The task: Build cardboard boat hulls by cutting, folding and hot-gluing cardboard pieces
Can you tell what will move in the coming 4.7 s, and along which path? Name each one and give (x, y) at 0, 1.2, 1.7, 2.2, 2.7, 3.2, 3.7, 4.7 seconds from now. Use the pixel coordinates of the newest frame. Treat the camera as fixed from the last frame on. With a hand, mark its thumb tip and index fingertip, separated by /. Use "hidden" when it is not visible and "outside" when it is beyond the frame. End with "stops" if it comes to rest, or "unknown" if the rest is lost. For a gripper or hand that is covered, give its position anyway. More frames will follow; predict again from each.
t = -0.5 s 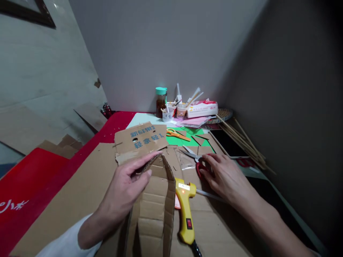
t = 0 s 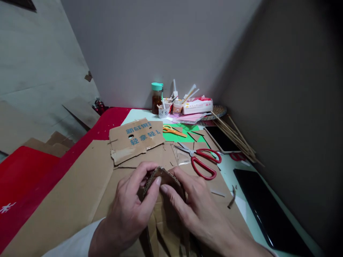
cardboard boat hull: (163, 218) (169, 225) (165, 243) (167, 250) (173, 240) (160, 228) (163, 196) hidden
right hand: (165, 187)/(169, 193) (183, 214)/(166, 203) (180, 246)/(161, 220) (185, 219)/(165, 213) (185, 214)/(166, 211) (174, 188)/(161, 182) (194, 164)/(190, 151) (191, 165)/(188, 175)

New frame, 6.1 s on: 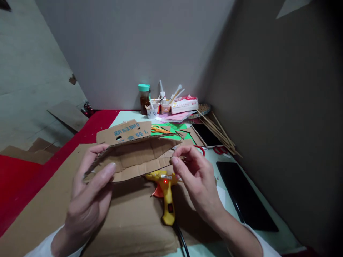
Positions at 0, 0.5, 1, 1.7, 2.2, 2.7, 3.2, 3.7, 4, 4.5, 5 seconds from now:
cardboard boat hull: (134, 160) (141, 202) (135, 201) (136, 201) (142, 208) (142, 209) (137, 215) (139, 217) (140, 218) (135, 212) (141, 225)
left hand: (114, 162)/(110, 150) (149, 177)/(150, 159) (138, 168)/(141, 155) (145, 171)/(148, 160) (148, 179)/(152, 183) (148, 181)/(150, 171) (137, 173)/(148, 174) (143, 176)/(149, 167) (142, 178)/(152, 177) (122, 162)/(125, 162) (135, 169)/(141, 173)
right hand: (173, 158)/(174, 162) (166, 169)/(163, 158) (170, 163)/(167, 171) (156, 179)/(154, 175) (155, 182)/(151, 188) (156, 180)/(156, 194) (152, 188)/(151, 200) (156, 189)/(154, 200) (155, 190)/(151, 199) (143, 195)/(143, 181) (150, 184)/(149, 190)

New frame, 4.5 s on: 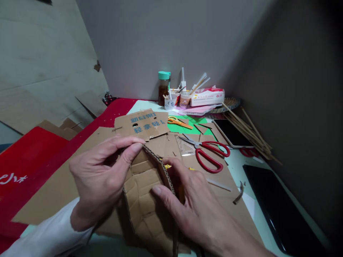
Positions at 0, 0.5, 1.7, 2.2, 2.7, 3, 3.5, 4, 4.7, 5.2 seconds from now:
cardboard boat hull: (150, 200) (156, 216) (166, 212) (168, 215) (160, 195) (153, 180) (142, 174) (59, 216) (149, 205) (151, 189)
left hand: (140, 144)/(143, 144) (153, 154)/(160, 159) (161, 164)/(168, 164) (159, 162)/(168, 163) (144, 145)/(147, 143) (136, 137)/(139, 135) (134, 134)/(135, 132) (122, 128)/(123, 137) (153, 151)/(158, 141) (161, 160)/(162, 152)
right hand: (158, 184)/(158, 169) (167, 173)/(165, 179) (175, 174)/(168, 180) (168, 169)/(168, 175) (181, 152)/(173, 161) (180, 152)/(175, 159) (180, 152)/(176, 158) (177, 157)/(171, 166) (160, 178)/(159, 174) (169, 177)/(165, 157)

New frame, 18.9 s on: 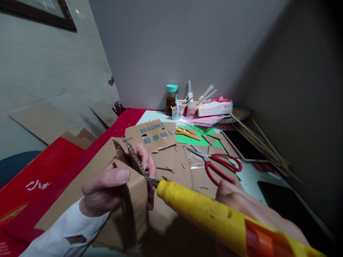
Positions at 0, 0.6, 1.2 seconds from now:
cardboard boat hull: (131, 196) (138, 185) (141, 193)
yellow hot glue gun: hidden (230, 170) (197, 176)
left hand: (126, 178)/(144, 167) (145, 151)/(151, 150) (149, 160)/(150, 146)

